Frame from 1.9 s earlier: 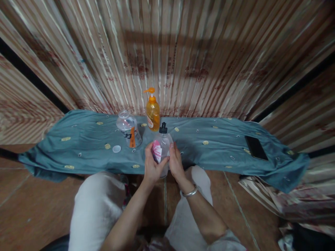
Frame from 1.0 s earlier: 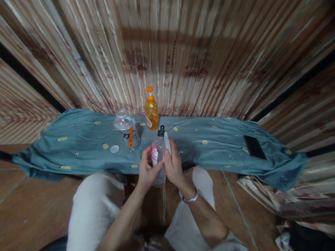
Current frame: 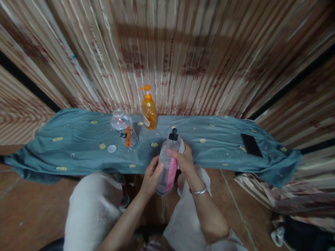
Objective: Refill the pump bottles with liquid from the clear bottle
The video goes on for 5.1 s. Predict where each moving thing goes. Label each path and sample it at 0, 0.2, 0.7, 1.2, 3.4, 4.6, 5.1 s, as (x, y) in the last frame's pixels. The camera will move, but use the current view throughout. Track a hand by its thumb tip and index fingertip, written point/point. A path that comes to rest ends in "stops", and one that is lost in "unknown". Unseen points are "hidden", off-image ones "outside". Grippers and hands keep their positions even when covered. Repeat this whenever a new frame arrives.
small clear bottle with pink label and black cap: (168, 165) (166, 162) (166, 173) (168, 175) (138, 154) (154, 153) (152, 156)
light grey wiping cloth: (182, 146) (178, 147) (177, 149) (177, 148) (154, 184) (160, 186) (162, 189)
left hand: (166, 163)/(166, 158) (171, 172)/(162, 156) (169, 176)/(166, 166) (168, 175)/(169, 170) (147, 168)/(139, 160) (149, 168)/(146, 145) (155, 170)/(148, 154)
right hand: (166, 151)/(170, 144) (162, 153)/(169, 144) (166, 155)/(162, 148) (172, 153)/(163, 151) (154, 152)/(141, 162) (156, 154)/(147, 166) (152, 159)/(144, 167)

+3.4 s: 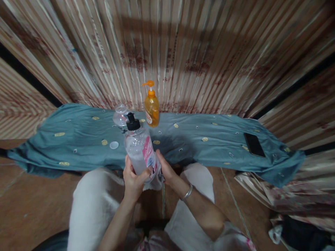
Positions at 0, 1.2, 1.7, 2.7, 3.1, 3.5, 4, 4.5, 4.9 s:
small clear bottle with pink label and black cap: (141, 151) (156, 150) (154, 154) (154, 134) (170, 119) (177, 111) (182, 113) stops
light grey wiping cloth: (156, 181) (162, 183) (164, 187) (174, 163) (180, 138) (183, 125) (190, 122) (190, 117) (197, 123)
left hand: (150, 165)/(141, 157) (152, 165)/(149, 142) (158, 168)/(150, 151) (163, 139)/(153, 131) (176, 123)/(169, 119) (179, 116)/(174, 113) (182, 119)/(176, 110) stops
right hand: (156, 150)/(144, 160) (158, 151)/(149, 163) (154, 156)/(146, 164) (169, 151)/(166, 156) (179, 130)/(178, 130) (183, 116)/(183, 119) (189, 108)/(187, 112) (188, 105)/(187, 108) (200, 110)/(196, 111)

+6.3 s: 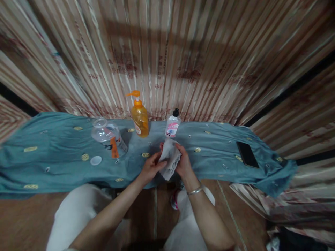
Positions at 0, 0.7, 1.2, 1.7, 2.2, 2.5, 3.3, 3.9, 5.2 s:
light grey wiping cloth: (169, 158) (139, 162) (140, 159) (141, 158) (136, 165) (132, 169) stops
translucent orange bottle: (140, 121) (140, 121) (140, 121) (140, 121) (140, 121) (140, 121) (140, 125) (143, 194) (142, 225)
orange pump head with dip tube: (137, 98) (137, 98) (137, 98) (137, 98) (137, 98) (137, 98) (146, 97) (144, 180) (132, 216)
left hand: (165, 161)/(164, 154) (135, 164)/(134, 158) (141, 171)/(147, 167) (141, 175)/(145, 169) (129, 175)/(132, 166) (125, 178)/(127, 168) (124, 181)/(123, 168) (154, 209)/(124, 180) outside/(131, 200)
right hand: (175, 143)/(166, 144) (149, 155)/(152, 146) (148, 163)/(145, 158) (145, 165)/(146, 160) (142, 161)/(144, 154) (143, 140)/(149, 128) (135, 113)/(145, 109) (126, 208)/(144, 180) (130, 225)/(134, 200)

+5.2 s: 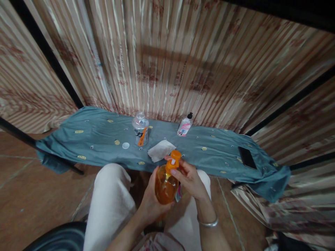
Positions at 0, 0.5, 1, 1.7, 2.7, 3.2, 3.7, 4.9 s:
translucent orange bottle: (165, 186) (164, 185) (163, 185) (163, 183) (164, 182) (166, 165) (166, 139) (166, 141)
orange pump head with dip tube: (174, 160) (172, 161) (171, 160) (169, 158) (170, 157) (174, 142) (172, 118) (174, 120)
left hand: (175, 200)/(160, 167) (175, 197)/(160, 167) (170, 195)/(155, 167) (169, 194)/(154, 166) (170, 192)/(155, 165) (171, 175)/(156, 150) (173, 147)/(160, 127) (171, 148)/(159, 129)
right hand: (169, 170)/(167, 162) (167, 170)/(165, 160) (165, 171)/(165, 159) (161, 170)/(167, 156) (165, 167)/(166, 158) (166, 150)/(170, 142) (166, 125)/(169, 123) (166, 126)/(172, 123)

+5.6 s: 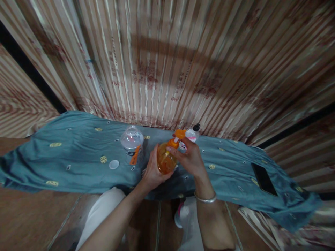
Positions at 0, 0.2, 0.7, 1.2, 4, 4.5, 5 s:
translucent orange bottle: (166, 159) (166, 160) (164, 160) (163, 159) hidden (103, 172) (143, 155)
orange pump head with dip tube: (177, 139) (179, 135) (212, 132) (302, 154) (163, 147) stops
large clear bottle with orange and black label: (133, 144) (133, 144) (133, 144) (133, 144) (134, 143) (138, 141) (163, 150)
right hand: (168, 146)/(171, 141) (170, 145)/(171, 140) (201, 139)/(207, 131) (271, 160)/(302, 148) (122, 156)/(144, 136) (127, 149)/(142, 139) unknown

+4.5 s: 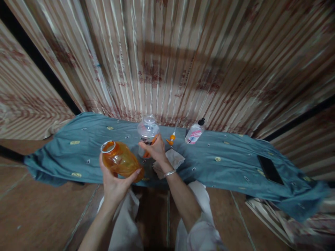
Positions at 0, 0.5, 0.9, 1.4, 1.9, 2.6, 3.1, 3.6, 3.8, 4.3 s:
translucent orange bottle: (121, 161) (154, 147) (167, 145) (167, 145) (168, 146) (171, 147) (176, 149) stops
large clear bottle with orange and black label: (148, 135) (172, 143) (192, 149) (191, 149) (190, 152) (195, 154) (202, 155) stops
left hand: (141, 168)/(111, 151) (167, 156)/(140, 134) (175, 157)/(160, 137) (174, 157)/(160, 137) (175, 160)/(160, 137) (177, 158)/(162, 139) (179, 160)/(169, 141) unknown

